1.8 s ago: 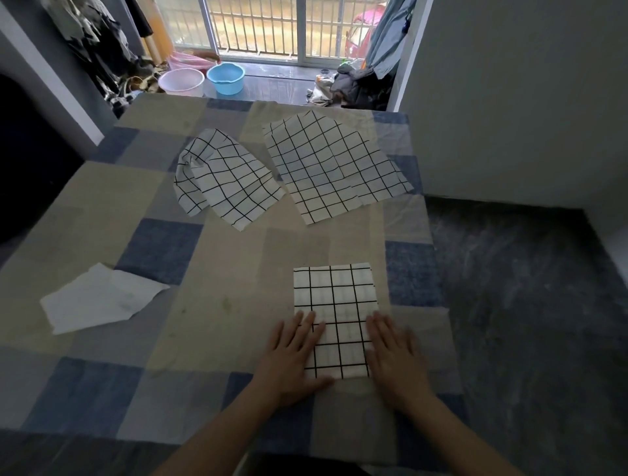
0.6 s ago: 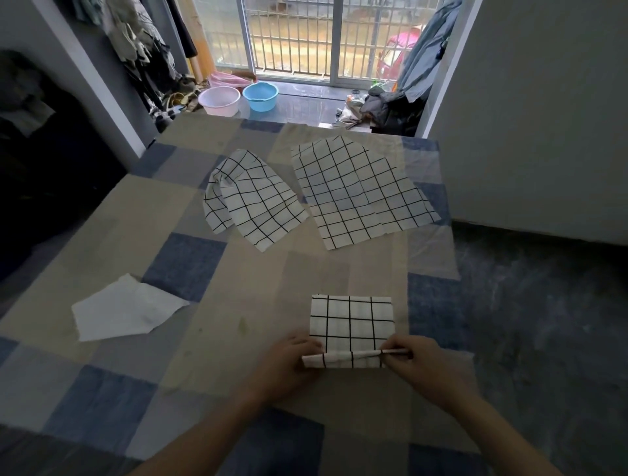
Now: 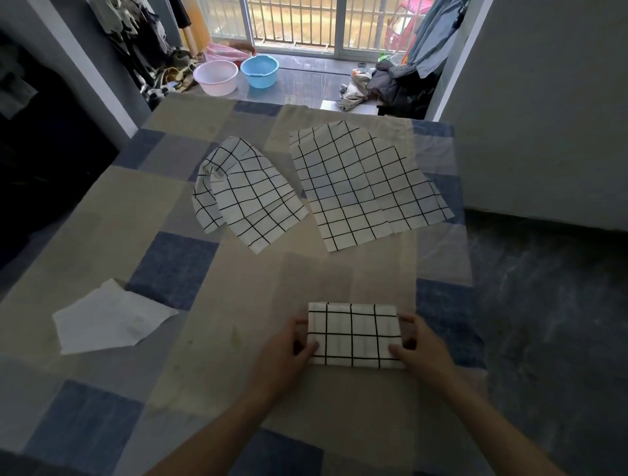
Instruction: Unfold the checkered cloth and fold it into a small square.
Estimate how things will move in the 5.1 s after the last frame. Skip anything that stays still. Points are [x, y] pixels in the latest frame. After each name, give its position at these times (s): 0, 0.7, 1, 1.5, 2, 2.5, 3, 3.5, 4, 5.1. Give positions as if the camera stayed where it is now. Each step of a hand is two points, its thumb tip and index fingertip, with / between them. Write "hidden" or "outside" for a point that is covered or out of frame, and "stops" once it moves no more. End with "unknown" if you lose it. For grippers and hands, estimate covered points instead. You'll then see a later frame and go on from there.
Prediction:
white checkered cloth with black grid: [354, 335] [361, 332] [353, 332] [353, 332] [353, 332] [353, 332] [367, 354] [409, 402] [401, 394] [401, 393]
left hand: [317, 343]/[310, 326] [355, 359]/[358, 331] [355, 360]/[347, 312] [336, 351]/[335, 315] [339, 364]/[329, 313] [332, 366]/[335, 347] [334, 357]/[333, 357] [358, 395]/[357, 406] [369, 413]/[358, 422] [369, 422]/[393, 390]
right hand: [390, 349]/[395, 316] [390, 341]/[398, 311] [380, 327]/[383, 307] [374, 334]/[378, 304] [342, 355]/[344, 314] [385, 348]/[388, 315] [396, 372]/[392, 362] [438, 383]/[440, 381] [418, 360]/[424, 345] [420, 394]/[434, 389]

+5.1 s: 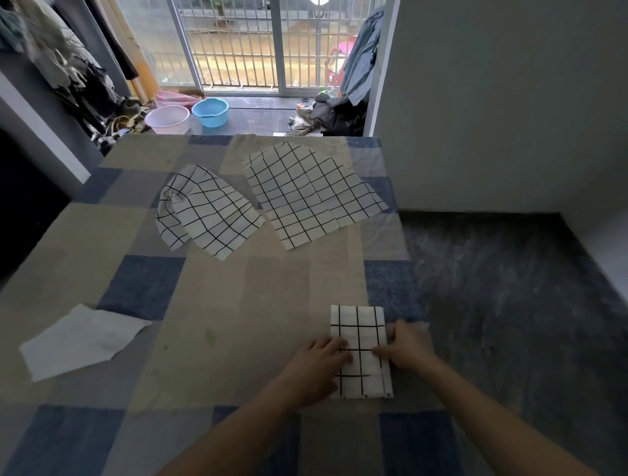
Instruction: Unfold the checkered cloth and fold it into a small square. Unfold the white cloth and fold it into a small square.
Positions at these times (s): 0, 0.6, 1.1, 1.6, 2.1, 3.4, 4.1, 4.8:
plain white cloth: [78, 342] [78, 342] [78, 342] [78, 342] [80, 334] [33, 330] [125, 353] [120, 351]
left hand: [336, 380]/[353, 350] [334, 388]/[345, 343] [309, 400]/[314, 350] [216, 366]/[225, 338] [48, 361]/[66, 354] outside [69, 293]/[77, 290] [55, 431]/[91, 391]
right hand: [374, 348]/[383, 339] [342, 345]/[338, 324] [350, 344]/[358, 312] [264, 332]/[264, 305] [107, 345]/[111, 325] [43, 332]/[53, 338] [150, 326]/[165, 305] [113, 413]/[144, 369]

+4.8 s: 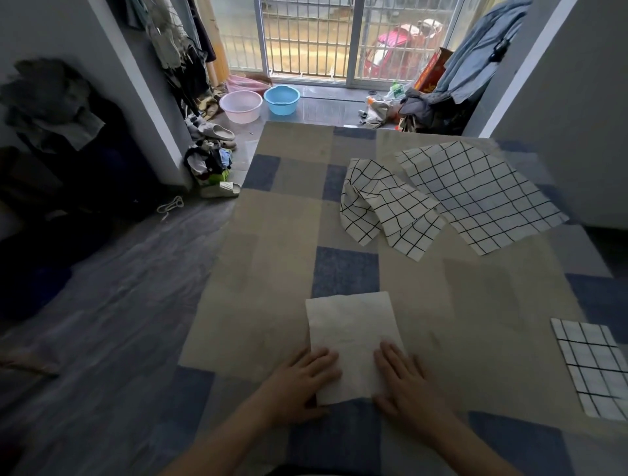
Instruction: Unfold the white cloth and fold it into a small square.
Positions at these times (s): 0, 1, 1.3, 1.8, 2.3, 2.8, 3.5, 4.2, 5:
plain white cloth: [353, 343] [345, 364] [345, 357] [346, 342] stops
left hand: [327, 418]/[335, 380] [308, 421]/[310, 394] [308, 383]/[305, 383] [307, 335]/[296, 346] [306, 327]/[298, 317] [338, 352]/[344, 322] [351, 354]/[358, 323] [354, 357]/[360, 325] [305, 365]/[307, 352]
right hand: [376, 407]/[379, 364] [379, 416]/[381, 415] [379, 407]/[389, 411] [383, 343]/[387, 340] [384, 323]/[390, 322] [339, 339]/[346, 314] [359, 341]/[360, 309] [384, 350]/[393, 328] [383, 342]/[392, 316]

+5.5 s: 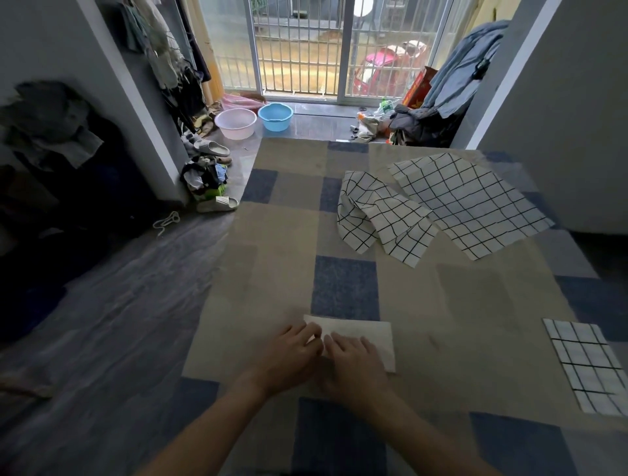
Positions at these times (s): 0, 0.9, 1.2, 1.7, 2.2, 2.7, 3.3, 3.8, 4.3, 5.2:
plain white cloth: [349, 341] [352, 374] [354, 348] [357, 354] [357, 364] [362, 361] [359, 359] [359, 359] [359, 359] [354, 367]
left hand: [317, 357]/[318, 349] [342, 343]/[342, 341] [337, 312]/[335, 314] [334, 338]/[338, 336] [331, 380]/[338, 378] [361, 387]/[376, 368] [351, 391]/[347, 352] [352, 394]/[358, 363] [317, 341]/[313, 333] [317, 333]/[326, 342]
right hand: [322, 374]/[324, 343] [368, 347]/[369, 351] [372, 323]/[381, 325] [379, 354]/[376, 348] [382, 378]/[375, 377] [374, 380]/[367, 377] [376, 391]/[372, 381] [378, 363]/[369, 341] [357, 382]/[361, 352] [359, 405]/[365, 363]

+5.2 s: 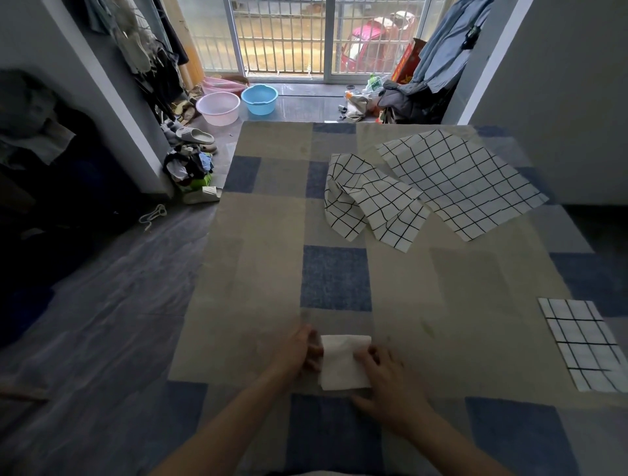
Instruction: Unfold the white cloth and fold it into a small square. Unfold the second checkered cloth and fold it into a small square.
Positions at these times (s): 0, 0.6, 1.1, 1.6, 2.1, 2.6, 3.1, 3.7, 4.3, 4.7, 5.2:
plain white cloth: [344, 361] [343, 361] [348, 362] [351, 350] [343, 343] [368, 341] [451, 324] [539, 251] stops
left hand: [307, 327]/[317, 335] [290, 322]/[305, 328] [343, 380]/[342, 343] [349, 369]/[348, 339] [335, 326]/[333, 323] [357, 330]/[354, 328] [435, 313]/[430, 315] [519, 260]/[523, 251] [470, 294]/[460, 271] [431, 286]/[426, 278] [179, 399]/[170, 380]
right hand: [352, 398]/[358, 354] [354, 386]/[355, 354] [352, 375]/[357, 346] [350, 353]/[357, 346] [360, 345]/[360, 344] [391, 344]/[387, 345] [472, 321]/[468, 322] [554, 245]/[551, 245] [540, 259]/[538, 253] [496, 267]/[492, 256] [210, 378]/[210, 347]

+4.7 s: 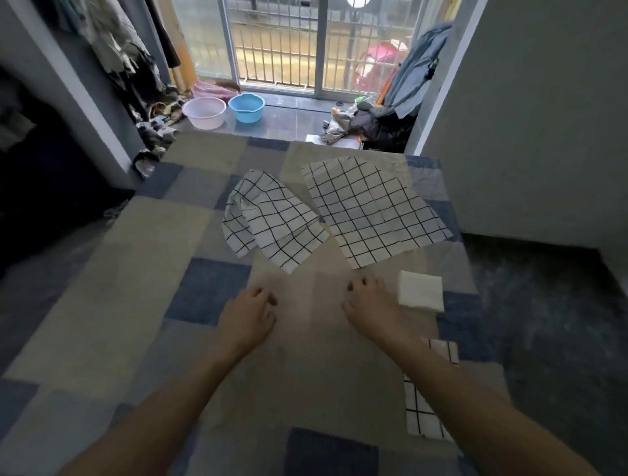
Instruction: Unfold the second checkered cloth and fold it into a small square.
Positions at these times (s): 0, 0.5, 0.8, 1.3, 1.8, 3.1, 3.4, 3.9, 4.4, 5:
white checkered cloth with black grid: [272, 220] [272, 220] [272, 220] [272, 220] [272, 220] [272, 220] [274, 222] [271, 226] [244, 231] [195, 209]
left hand: [273, 311]/[274, 302] outside outside outside outside [131, 178]/[148, 181] [162, 194]/[184, 196] [215, 197]/[243, 185] [243, 174]/[243, 174] [190, 106]/[202, 125]
right hand: [346, 299]/[351, 287] outside outside outside outside [151, 196]/[162, 201] [208, 220]/[222, 222] [211, 221]/[208, 216] [176, 217]/[179, 210] [101, 170]/[120, 200]

